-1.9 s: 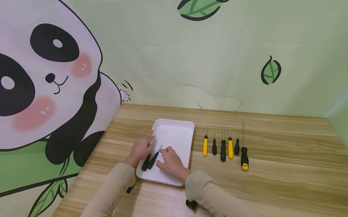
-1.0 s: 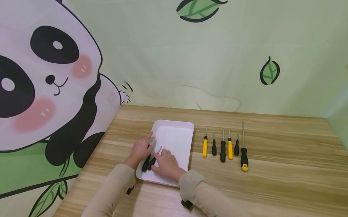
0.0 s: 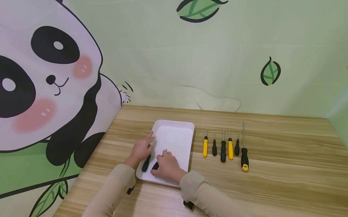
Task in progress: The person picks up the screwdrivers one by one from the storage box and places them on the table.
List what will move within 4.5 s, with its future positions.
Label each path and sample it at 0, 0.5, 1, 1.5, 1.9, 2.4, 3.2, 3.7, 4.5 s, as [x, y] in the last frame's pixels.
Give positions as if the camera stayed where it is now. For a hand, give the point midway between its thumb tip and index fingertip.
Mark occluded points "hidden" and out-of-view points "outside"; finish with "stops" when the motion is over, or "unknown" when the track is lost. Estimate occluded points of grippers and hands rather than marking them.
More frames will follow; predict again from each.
small black screwdriver: [157, 165] [160, 167] [162, 167] [165, 166] [166, 166] [168, 163] [171, 161] [175, 158] [186, 153]
right hand: [155, 162] [158, 164] [161, 165] [164, 165] [165, 164] [166, 161] [168, 158] [172, 156] [181, 152]

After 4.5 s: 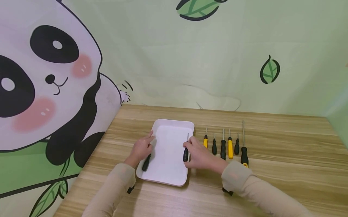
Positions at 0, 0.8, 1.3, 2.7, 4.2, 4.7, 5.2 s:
small black screwdriver: [186, 153] [200, 149] [207, 146] [225, 146] [247, 147] [253, 149] [254, 151]
right hand: [181, 151] [194, 147] [200, 146] [217, 144] [236, 145] [242, 147] [243, 150]

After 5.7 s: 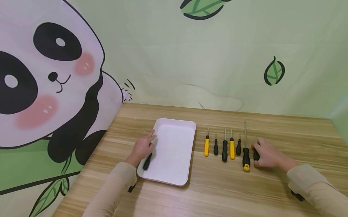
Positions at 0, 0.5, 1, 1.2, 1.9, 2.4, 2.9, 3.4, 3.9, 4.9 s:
right hand: [245, 152] [245, 152] [245, 152] [245, 152] [245, 151] [245, 142] [241, 139] [233, 141] [223, 142] [207, 147]

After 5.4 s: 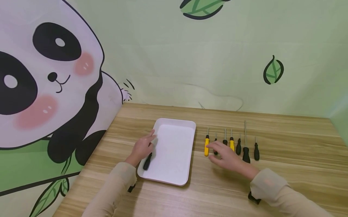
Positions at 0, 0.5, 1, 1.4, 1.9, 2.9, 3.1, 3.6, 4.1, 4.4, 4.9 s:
right hand: [202, 148] [197, 148] [191, 148] [183, 149] [173, 150] [164, 152] [163, 153] [161, 152] [158, 152] [155, 153] [153, 153]

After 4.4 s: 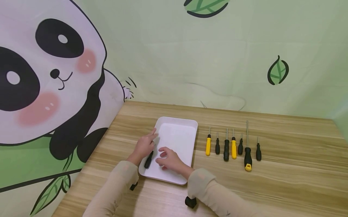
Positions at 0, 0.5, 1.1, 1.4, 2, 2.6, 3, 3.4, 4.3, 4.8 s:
right hand: [157, 152] [154, 152] [153, 151] [152, 152] [147, 159] [146, 160] [147, 159] [146, 159] [145, 159] [148, 160]

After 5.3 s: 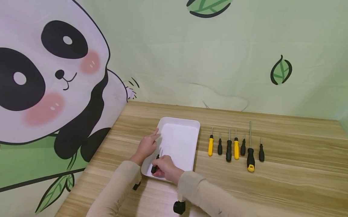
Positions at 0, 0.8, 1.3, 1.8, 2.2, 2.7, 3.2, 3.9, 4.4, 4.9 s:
small black screwdriver: [156, 163] [164, 159] [170, 156] [179, 151] [187, 147] [197, 144] [208, 141] [223, 142] [233, 141] [244, 141]
right hand: [155, 159] [163, 157] [168, 153] [177, 149] [184, 146] [193, 143] [202, 140] [217, 141] [227, 139] [236, 139]

